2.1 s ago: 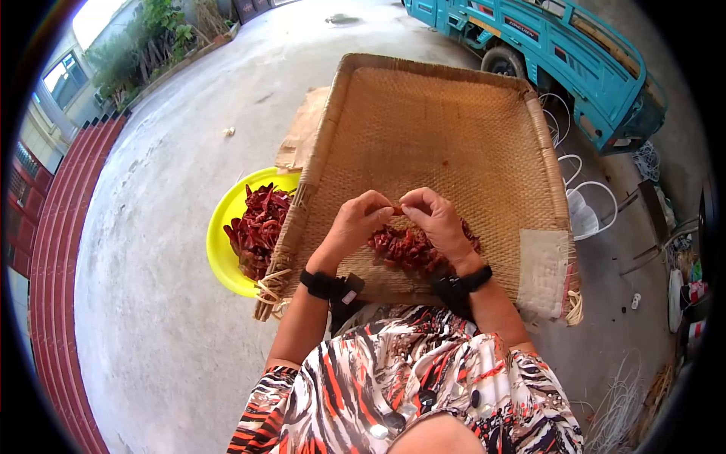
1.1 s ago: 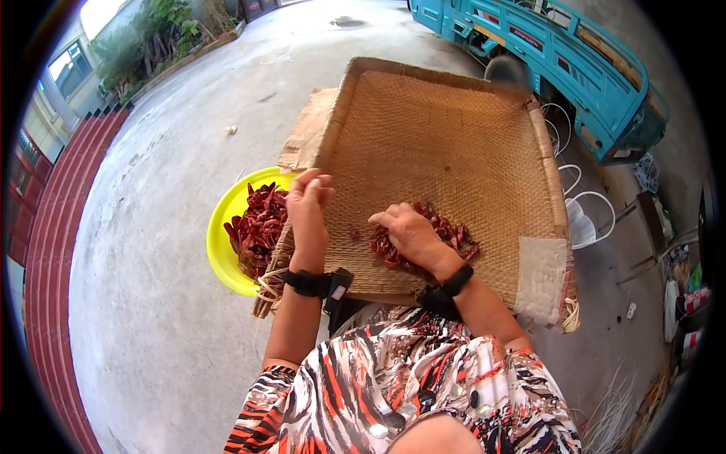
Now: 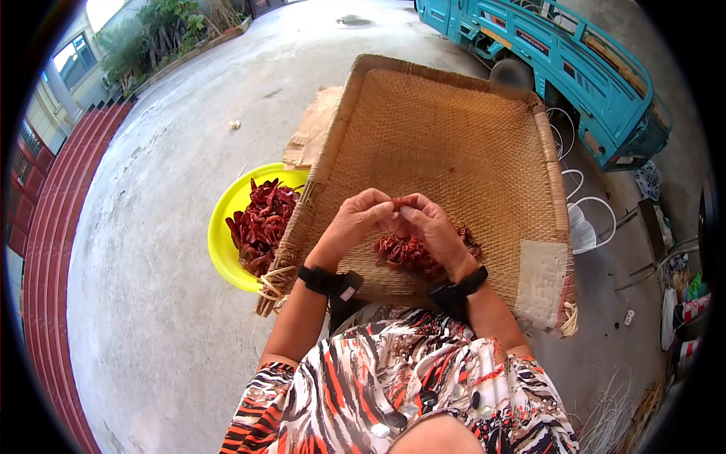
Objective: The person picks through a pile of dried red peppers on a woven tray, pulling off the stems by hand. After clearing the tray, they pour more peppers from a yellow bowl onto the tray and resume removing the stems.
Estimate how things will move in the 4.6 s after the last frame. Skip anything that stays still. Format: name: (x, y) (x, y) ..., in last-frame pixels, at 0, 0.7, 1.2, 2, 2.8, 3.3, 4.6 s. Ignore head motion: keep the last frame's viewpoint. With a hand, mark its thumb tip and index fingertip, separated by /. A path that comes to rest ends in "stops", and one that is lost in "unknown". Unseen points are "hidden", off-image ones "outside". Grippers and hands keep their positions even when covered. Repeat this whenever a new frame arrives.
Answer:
dried red pepper: hidden hidden hidden (415, 219) (412, 215) (411, 212) (395, 209)
left hand: (387, 201)/(390, 206) (364, 229)/(357, 220) (386, 219)/(387, 213) (373, 198)/(376, 189) (384, 213)/(385, 207) (384, 218)/(384, 211) (385, 206)/(383, 211)
right hand: (407, 208)/(399, 207) (416, 202)/(409, 201) (400, 217)/(395, 210) (423, 223)/(427, 213) (414, 221)/(415, 213) (413, 217)/(418, 213) (396, 213)/(399, 195)

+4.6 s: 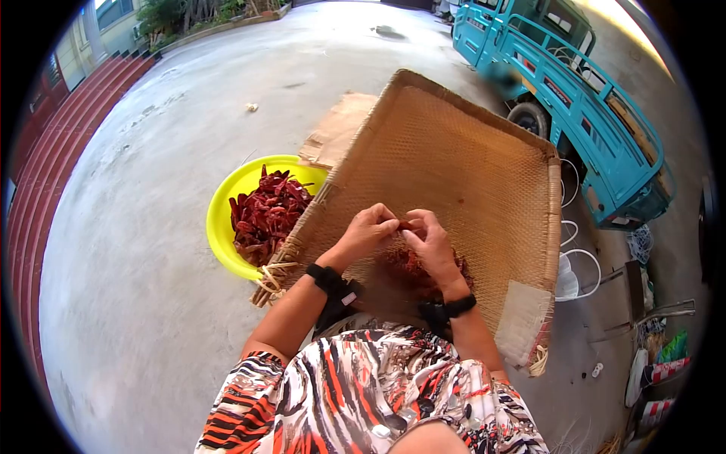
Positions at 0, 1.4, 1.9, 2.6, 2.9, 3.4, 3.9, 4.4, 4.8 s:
dried red pepper: hidden hidden (422, 242) (417, 237) (398, 205) hidden hidden hidden hidden
dried red pepper: hidden hidden hidden hidden hidden hidden (435, 242) (418, 225) (300, 171)
left hand: (397, 221)/(393, 226) (404, 235)/(404, 232) (415, 241)/(414, 240) (411, 236)/(412, 234) (394, 212)/(393, 208) (311, 178)/(283, 162) (418, 244)/(418, 238) (409, 225)/(409, 227) (301, 176)/(299, 175)
right hand: (406, 231)/(412, 214) (443, 255)/(440, 243) (426, 248)/(428, 239) (422, 243)/(421, 232) (434, 237)/(437, 223) (441, 260)/(436, 252) (443, 245)/(442, 237) (438, 237)/(437, 224) (478, 275)/(483, 266)

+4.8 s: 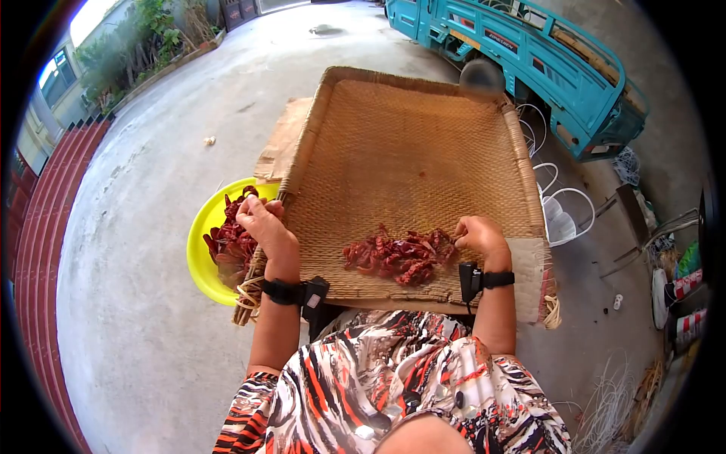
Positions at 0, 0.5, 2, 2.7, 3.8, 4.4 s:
dried red pepper: hidden hidden (419, 222) (366, 214) hidden hidden
left hand: (251, 196)/(251, 196) (355, 210)/(356, 204) (365, 217)/(367, 213) (355, 205)/(359, 208) (341, 197)/(344, 201) (300, 189)/(302, 180)
right hand: (458, 243)/(461, 233) (432, 234)/(434, 227) (429, 232)/(430, 226) (392, 235)/(391, 228) (413, 211)/(415, 203) (439, 230)/(440, 225)

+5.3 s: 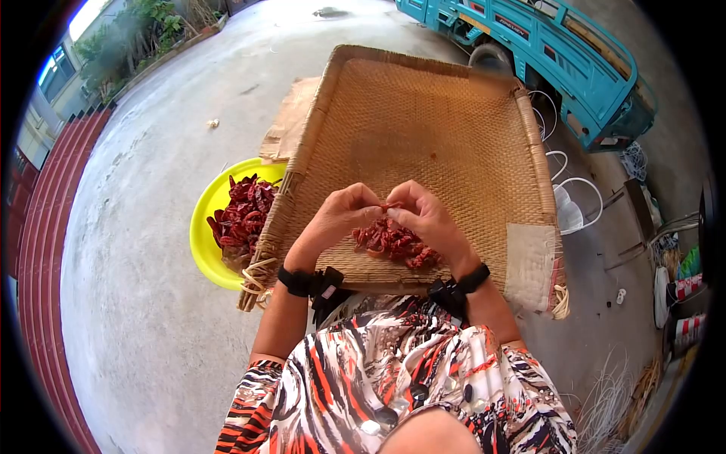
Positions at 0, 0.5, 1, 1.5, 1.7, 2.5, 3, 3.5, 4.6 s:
dried red pepper: (391, 205) (264, 161) hidden hidden hidden hidden hidden hidden hidden
dried orange-red pepper: hidden hidden hidden (392, 211) (392, 198) (392, 195) (384, 204) hidden hidden
left hand: (379, 211)/(377, 210) (257, 170)/(257, 168) (321, 173)/(321, 165) (388, 222)/(387, 224) (381, 207)/(381, 216) (384, 201)/(379, 195) (393, 212)/(393, 204) (387, 209)/(387, 205) (320, 175)/(309, 161)
right hand: (392, 209)/(391, 203) (432, 222)/(434, 212) (422, 226)/(421, 220) (404, 210)/(399, 209) (405, 211)/(402, 211) (411, 195)/(409, 196) (396, 206)/(396, 206) (412, 199)/(410, 195) (402, 212)/(409, 208)

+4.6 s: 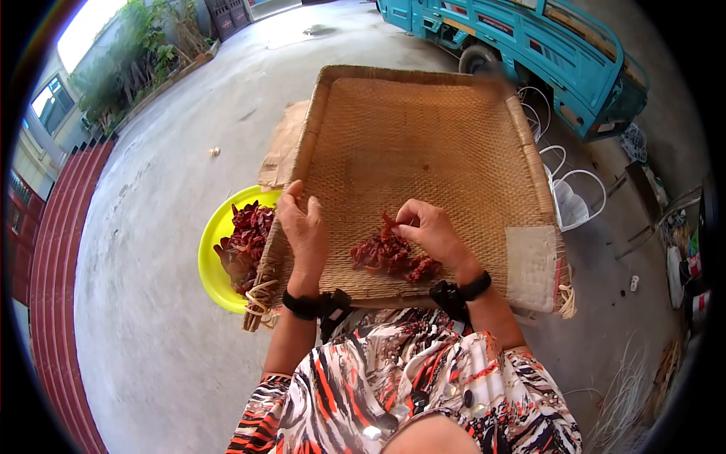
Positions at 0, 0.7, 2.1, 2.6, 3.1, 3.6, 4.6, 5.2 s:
dried red pepper: hidden hidden (386, 226) (305, 184) hidden hidden hidden hidden
left hand: (314, 199)/(302, 186) (380, 223)/(376, 214) (383, 228)/(380, 226) (297, 186)/(299, 193) (285, 192)/(279, 184) (363, 221)/(362, 217) (375, 221)/(375, 226) (254, 200)/(235, 195)
right hand: (395, 228)/(402, 223) (391, 231)/(394, 225) (391, 227)/(388, 223) (397, 233)/(393, 217) (404, 230)/(401, 221) (398, 233)/(398, 223) (387, 223)/(386, 223) (437, 259)/(434, 249)

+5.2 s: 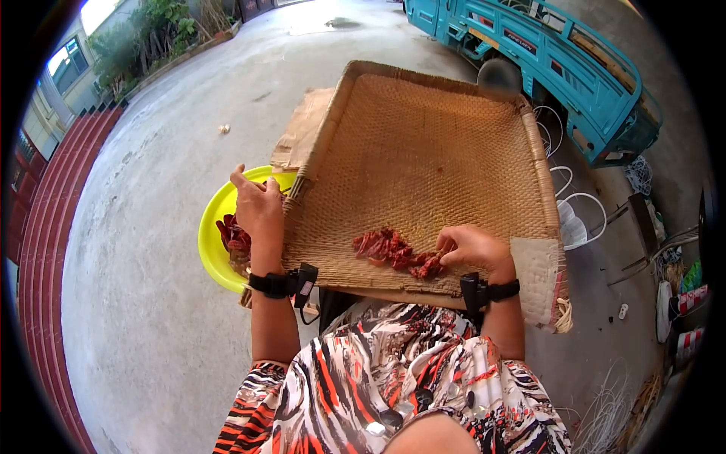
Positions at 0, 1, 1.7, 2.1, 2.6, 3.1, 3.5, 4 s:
dried red pepper: (438, 258) (410, 222) (261, 165) hidden hidden hidden hidden hidden
dried red pepper: hidden hidden (426, 253) (411, 234) (408, 234) (407, 226) (359, 193) hidden
left hand: (269, 177)/(249, 170) (399, 226)/(397, 225) (247, 177)/(236, 174) (374, 205)/(372, 196) (401, 226)/(399, 229) (405, 222)/(403, 220) (355, 187)/(352, 185) (341, 199)/(333, 180)
right hand: (444, 260)/(442, 249) (427, 233)/(427, 230) (429, 264)/(427, 249) (425, 244)/(428, 239) (416, 247)/(415, 239) (414, 236)/(411, 224) (413, 235)/(412, 223) (411, 245)/(406, 236)

